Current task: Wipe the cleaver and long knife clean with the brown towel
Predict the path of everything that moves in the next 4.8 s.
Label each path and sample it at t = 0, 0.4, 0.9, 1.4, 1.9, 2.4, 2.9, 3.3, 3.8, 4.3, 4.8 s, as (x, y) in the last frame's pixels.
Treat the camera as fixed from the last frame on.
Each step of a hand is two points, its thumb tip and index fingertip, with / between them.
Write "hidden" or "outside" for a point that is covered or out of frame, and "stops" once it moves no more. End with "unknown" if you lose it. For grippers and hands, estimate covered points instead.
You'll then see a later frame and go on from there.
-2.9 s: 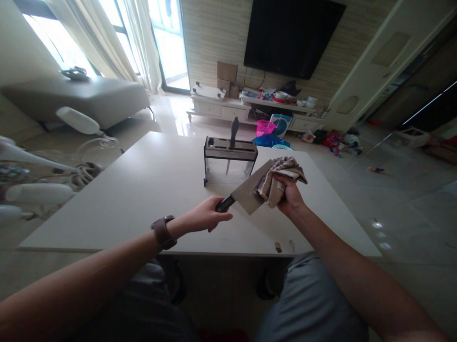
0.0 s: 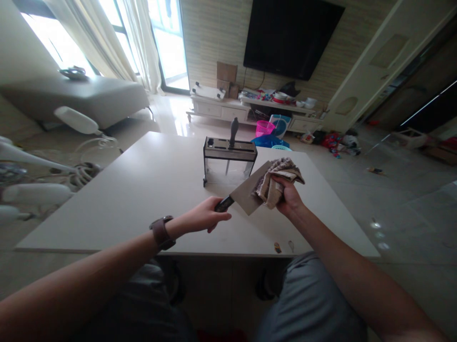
steel cleaver with black handle: (252, 189) (252, 189) (252, 189) (252, 189) (251, 189) (251, 189) (249, 186) (248, 180) (254, 186) (252, 186) (249, 176)
brown patterned towel: (278, 180) (279, 180) (278, 179) (278, 180) (278, 180) (277, 180) (272, 182) (256, 194) (282, 178) (279, 178) (254, 195)
right hand: (271, 177)/(271, 175) (271, 177)/(271, 175) (271, 177)/(271, 174) (271, 178)/(271, 175) (270, 177)/(271, 175) (271, 178)/(270, 175) (267, 179)/(267, 177) (248, 192)/(249, 189) (275, 171)/(276, 171) (274, 174)/(274, 173) (244, 194)/(247, 189)

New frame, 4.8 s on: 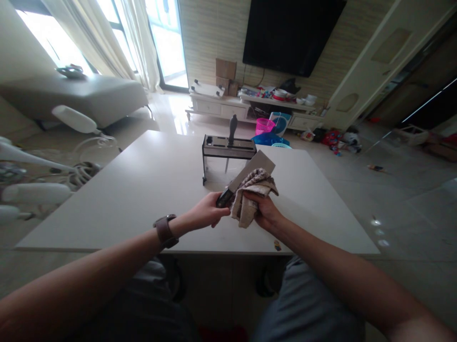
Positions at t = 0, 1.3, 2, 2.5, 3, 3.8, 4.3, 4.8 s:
steel cleaver with black handle: (248, 174) (244, 170) (250, 181) (251, 182) (251, 177) (244, 160) (245, 158) (253, 169)
brown patterned towel: (253, 193) (253, 195) (275, 175) (275, 177) (269, 182) (288, 170) (259, 185) (258, 191)
left hand: (234, 212)/(229, 209) (229, 207)/(223, 205) (234, 213)/(225, 209) (233, 213)/(225, 211) (230, 192)/(230, 212) (229, 188)/(223, 201) (238, 197)/(227, 200) (242, 212)/(235, 215)
right hand: (243, 192)/(246, 188) (245, 199)/(246, 186) (268, 174)/(269, 171) (268, 175)/(269, 173) (264, 180)/(265, 176) (291, 164)/(290, 163) (254, 184)/(256, 179) (254, 185)/(255, 181)

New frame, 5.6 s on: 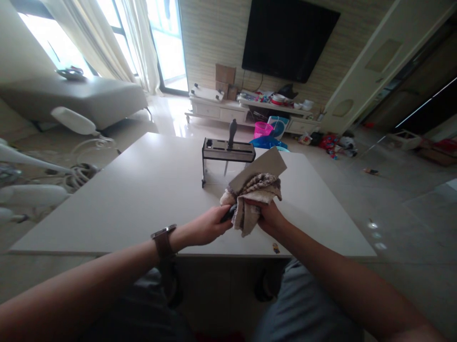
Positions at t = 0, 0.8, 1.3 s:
left hand: (236, 222)/(236, 223) (237, 228)/(241, 223) (232, 213)/(229, 213)

